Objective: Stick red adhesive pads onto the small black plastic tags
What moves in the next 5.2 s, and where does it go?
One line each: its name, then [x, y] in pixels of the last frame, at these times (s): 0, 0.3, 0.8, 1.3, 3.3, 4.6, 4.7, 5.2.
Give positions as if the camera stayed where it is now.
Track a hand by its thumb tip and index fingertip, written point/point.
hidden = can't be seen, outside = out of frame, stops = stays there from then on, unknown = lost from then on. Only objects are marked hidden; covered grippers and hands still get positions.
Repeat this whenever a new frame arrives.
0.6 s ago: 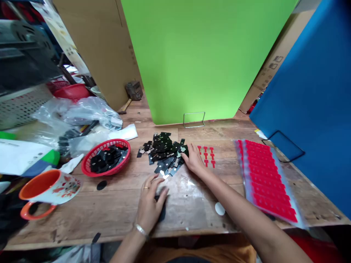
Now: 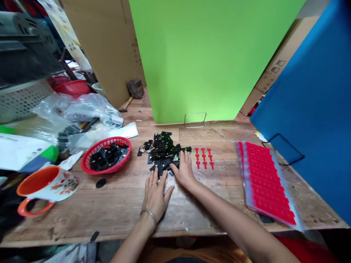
small black plastic tag: hidden [187, 152] [189, 149] [186, 171] [193, 162] [192, 185] stops
red T-shaped adhesive pad: [198, 164] [198, 164] [198, 164] hidden [199, 164] [198, 185] stops
left hand: [170, 186]/[167, 172] [170, 186]/[167, 174] [170, 187]/[167, 175] [174, 183]/[174, 176] [192, 163]/[191, 162] [196, 193]/[194, 181] stops
right hand: [172, 164]/[181, 151] [188, 157]/[186, 150] [195, 149]/[192, 150] [190, 176]/[191, 170] [200, 164]/[197, 165] [196, 187]/[198, 185] stops

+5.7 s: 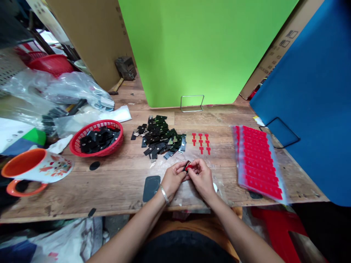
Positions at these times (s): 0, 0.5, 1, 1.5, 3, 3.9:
small black plastic tag: hidden hidden hidden hidden [182, 146] [178, 167]
red T-shaped adhesive pad: [190, 166] [189, 165] [190, 164] [191, 166] [92, 124] [92, 124]
left hand: [191, 173]/[190, 163] [191, 168]/[189, 162] [193, 169]/[192, 163] [193, 170]/[192, 163] [155, 161]/[157, 155] [171, 165]/[171, 159]
right hand: [190, 169]/[191, 167] [193, 167]/[191, 167] [195, 164]/[194, 165] [194, 164]/[194, 166] [179, 152]/[180, 143] [185, 164]/[184, 164]

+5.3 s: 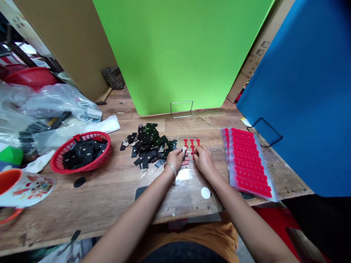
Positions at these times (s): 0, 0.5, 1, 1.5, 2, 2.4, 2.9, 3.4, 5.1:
small black plastic tag: [184, 150] [184, 150] [181, 178] [181, 176] [181, 176] [181, 174] [182, 177] [182, 176] [143, 164]
red T-shaped adhesive pad: [194, 153] [199, 155] [186, 175] [185, 175] [184, 175] [183, 174] [183, 174] [183, 173] [145, 162]
left hand: [188, 151]/[187, 152] [189, 157]/[187, 152] [185, 183]/[185, 176] [185, 183]/[186, 175] [185, 182]/[187, 174] [186, 179]/[187, 174] [186, 179]/[186, 173] [186, 178]/[186, 173] [145, 167]/[146, 163]
right hand: [197, 155]/[194, 154] [200, 157]/[202, 156] [185, 177]/[189, 175] [184, 177]/[188, 175] [184, 177]/[188, 175] [184, 177]/[186, 175] [189, 171]/[188, 173] [187, 172]/[187, 173] [184, 172]/[181, 173]

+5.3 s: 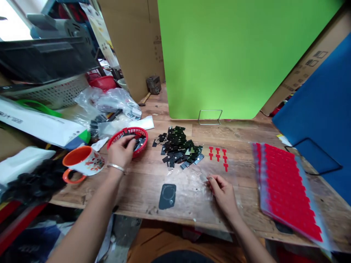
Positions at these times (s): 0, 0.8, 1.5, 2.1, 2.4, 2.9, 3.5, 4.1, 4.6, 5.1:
small black plastic tag: hidden hidden [189, 165] [203, 172] [214, 163] [219, 158] [218, 158] [215, 178] stops
red T-shaped adhesive pad: [226, 167] [226, 167] [226, 167] [226, 167] [227, 165] [227, 163] [238, 164] [223, 178] [221, 179] [220, 179]
right hand: [212, 179]/[208, 181] [209, 180]/[206, 184] [202, 181]/[199, 181] [228, 167]/[225, 165] [231, 165]/[228, 164] [230, 165]/[226, 165] [239, 166]/[238, 165] [221, 180]/[226, 180] [219, 180]/[222, 180] [218, 179]/[221, 179]

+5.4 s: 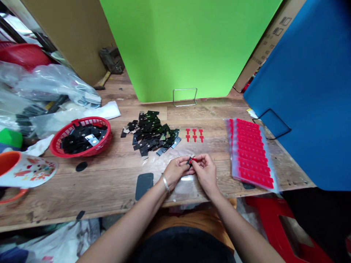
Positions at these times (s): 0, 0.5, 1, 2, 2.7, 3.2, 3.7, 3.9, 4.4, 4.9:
small black plastic tag: hidden hidden hidden hidden hidden hidden [173, 143] [173, 143] [174, 146] [163, 167]
left hand: [193, 167]/[194, 160] [194, 162]/[193, 159] [194, 163]/[193, 159] [193, 163]/[193, 158] [196, 162]/[195, 156] [191, 164]/[191, 166] [92, 132]/[86, 124] [125, 149]/[126, 144] [152, 159]/[155, 158] [167, 168]/[168, 165]
right hand: [194, 161]/[197, 160] [195, 161]/[195, 162] [196, 157]/[197, 158] [194, 157]/[196, 157] [199, 154]/[197, 156] [189, 160]/[189, 166] [185, 158]/[184, 161] [179, 150]/[179, 146] [178, 144]/[180, 144] [181, 164]/[174, 159]

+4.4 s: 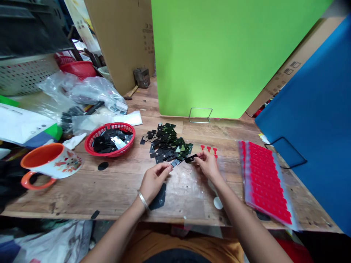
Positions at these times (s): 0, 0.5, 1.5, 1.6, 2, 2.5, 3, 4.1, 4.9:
small black plastic tag: [191, 159] [180, 178] [181, 163] [188, 157] [199, 147] [198, 145] [199, 145] [199, 179] [199, 179]
red T-shaped adhesive pad: [204, 154] [204, 154] [204, 154] [204, 154] [203, 152] [203, 152] [206, 153] [204, 178] [203, 178]
left hand: [172, 168]/[173, 168] [184, 179]/[184, 177] [184, 165]/[182, 165] [189, 160]/[185, 159] [199, 149]/[198, 148] [198, 148]/[198, 147] [198, 148]/[199, 147] [203, 185]/[201, 176] [203, 184]/[201, 176]
right hand: [194, 158]/[196, 158] [197, 177]/[191, 172] [208, 157]/[204, 157] [208, 154]/[205, 154] [205, 152]/[203, 153] [205, 153]/[203, 153] [209, 152]/[207, 154] [202, 179]/[205, 178] [201, 179]/[204, 178]

